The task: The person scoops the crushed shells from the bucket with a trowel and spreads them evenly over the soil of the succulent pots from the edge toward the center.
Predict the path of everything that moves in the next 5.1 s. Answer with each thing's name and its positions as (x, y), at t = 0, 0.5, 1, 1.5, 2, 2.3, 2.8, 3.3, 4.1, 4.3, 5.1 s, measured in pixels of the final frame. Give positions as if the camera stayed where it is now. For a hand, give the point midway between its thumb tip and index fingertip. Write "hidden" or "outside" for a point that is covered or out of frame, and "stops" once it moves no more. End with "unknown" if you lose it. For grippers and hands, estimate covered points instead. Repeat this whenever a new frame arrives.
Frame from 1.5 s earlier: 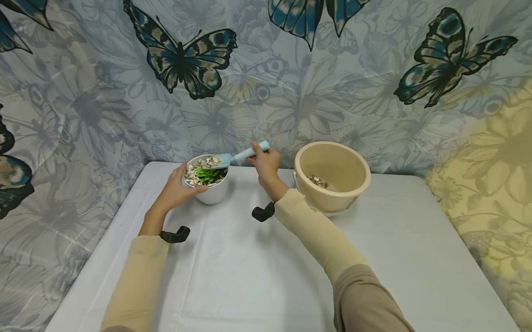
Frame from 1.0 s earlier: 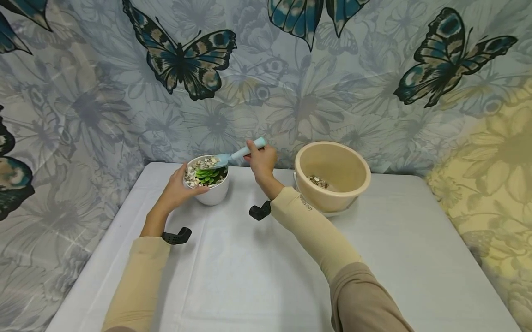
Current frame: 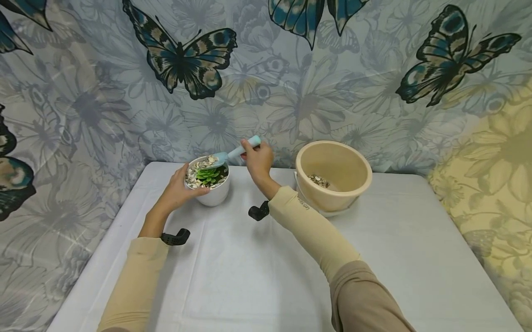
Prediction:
right hand: (251, 141) (247, 143) (245, 142) (245, 142) (241, 142) (242, 143) (242, 142) (240, 143) stops

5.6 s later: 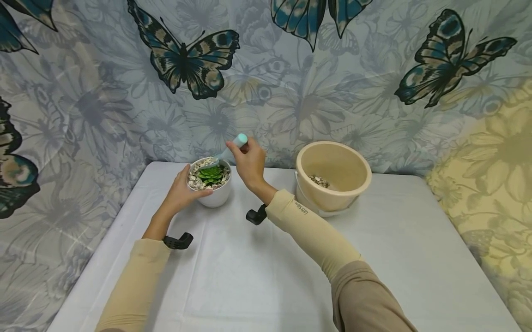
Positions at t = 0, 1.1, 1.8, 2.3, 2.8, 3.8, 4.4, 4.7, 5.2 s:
right hand: (237, 143) (236, 142) (236, 144) (235, 142) (233, 143) (230, 137) (220, 143) stops

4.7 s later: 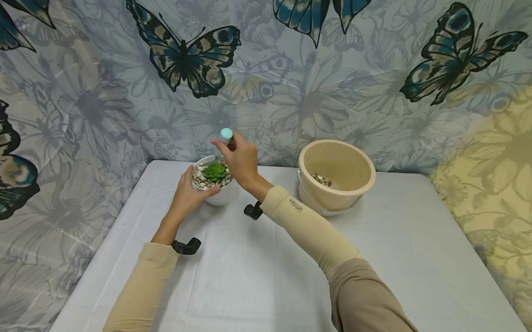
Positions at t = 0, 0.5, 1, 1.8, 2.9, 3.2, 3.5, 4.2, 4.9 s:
light blue trowel: (223, 149) (224, 150) (228, 148) (243, 147) (281, 152) (292, 156) (307, 155) (343, 148) (339, 159)
right hand: (222, 141) (225, 142) (242, 135) (263, 134) (306, 138) (319, 141) (337, 140) (377, 131) (361, 143)

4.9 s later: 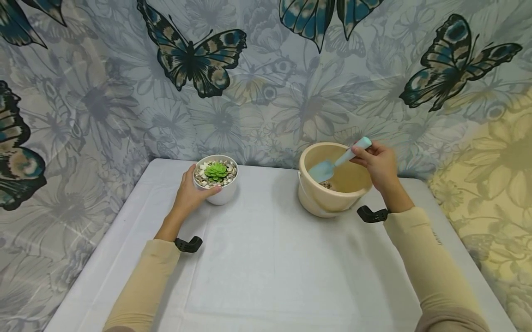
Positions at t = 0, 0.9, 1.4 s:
light blue trowel: (339, 161) (333, 168) (338, 173)
right hand: (361, 146) (348, 157) (358, 160)

